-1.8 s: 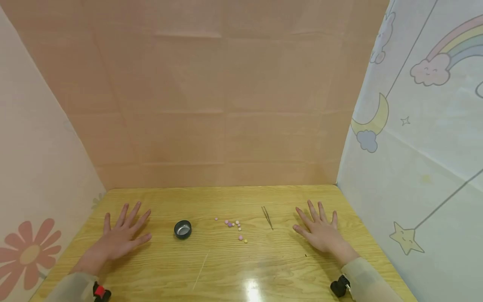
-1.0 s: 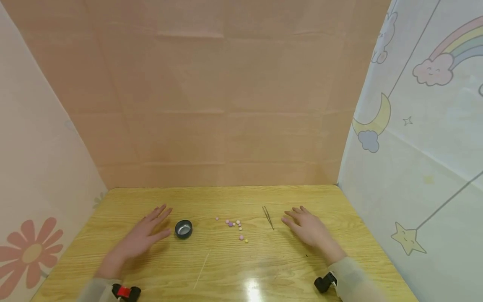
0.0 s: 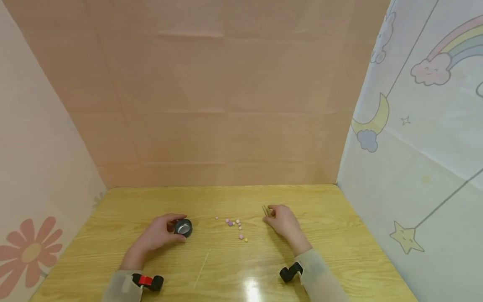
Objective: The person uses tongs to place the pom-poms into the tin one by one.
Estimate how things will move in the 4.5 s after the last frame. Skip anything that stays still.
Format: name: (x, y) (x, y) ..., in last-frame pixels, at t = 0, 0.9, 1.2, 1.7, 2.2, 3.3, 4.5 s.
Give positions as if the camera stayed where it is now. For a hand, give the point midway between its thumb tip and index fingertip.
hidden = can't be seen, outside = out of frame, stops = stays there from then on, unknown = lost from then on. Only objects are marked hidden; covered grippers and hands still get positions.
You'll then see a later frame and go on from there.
metal tweezers (small tongs): (266, 212) (263, 213) (257, 221) (257, 230) (256, 235) (255, 234) (218, 221)
yellow pom-pom: (246, 240) (246, 240) (246, 240) (246, 240) (246, 240) (247, 239) (210, 224)
right hand: (270, 214) (267, 218) (261, 225) (261, 234) (261, 237) (261, 237) (222, 223)

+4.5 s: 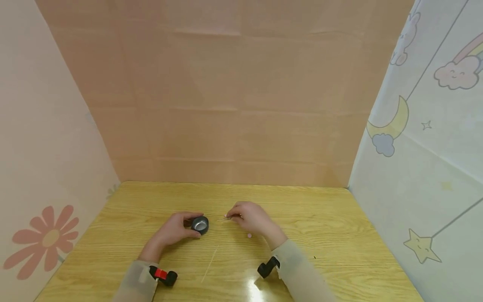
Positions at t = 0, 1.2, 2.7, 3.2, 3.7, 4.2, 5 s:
metal tweezers (small tongs): (227, 218) (209, 219) (254, 223) (258, 229) (258, 231) (258, 232) (258, 235)
yellow pom-pom: (219, 221) (201, 225) hidden hidden hidden hidden hidden
right hand: (232, 221) (214, 222) (259, 228) (264, 233) (264, 235) stops

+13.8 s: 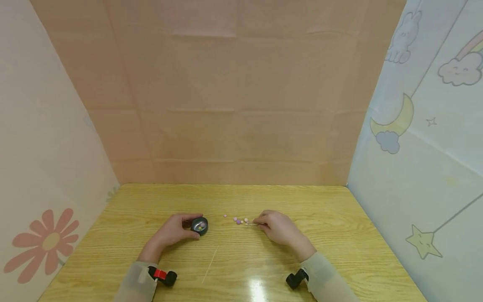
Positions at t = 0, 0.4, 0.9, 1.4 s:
metal tweezers (small tongs): (254, 224) (239, 214) (219, 216) (206, 213)
small white pom-pom: (246, 224) (231, 215) (210, 217) (199, 216)
right hand: (259, 228) (244, 220) (223, 220) (210, 217)

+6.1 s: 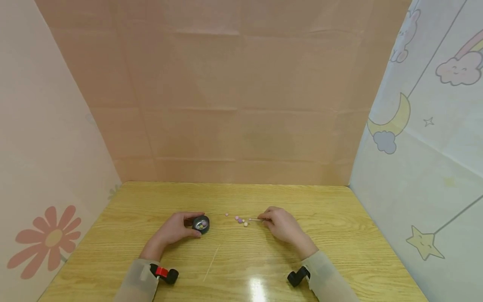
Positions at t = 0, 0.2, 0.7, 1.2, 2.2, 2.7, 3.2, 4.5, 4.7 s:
metal tweezers (small tongs): (257, 219) (258, 217) (252, 218) (238, 224) (213, 224) (215, 225) (216, 227) (244, 214) (251, 216)
small pale pink pom-pom: (250, 220) (250, 217) (244, 218) (230, 225) (205, 225) hidden hidden hidden hidden
right hand: (264, 223) (264, 222) (257, 222) (244, 228) (217, 227) (219, 229) (219, 230) (249, 219) (256, 220)

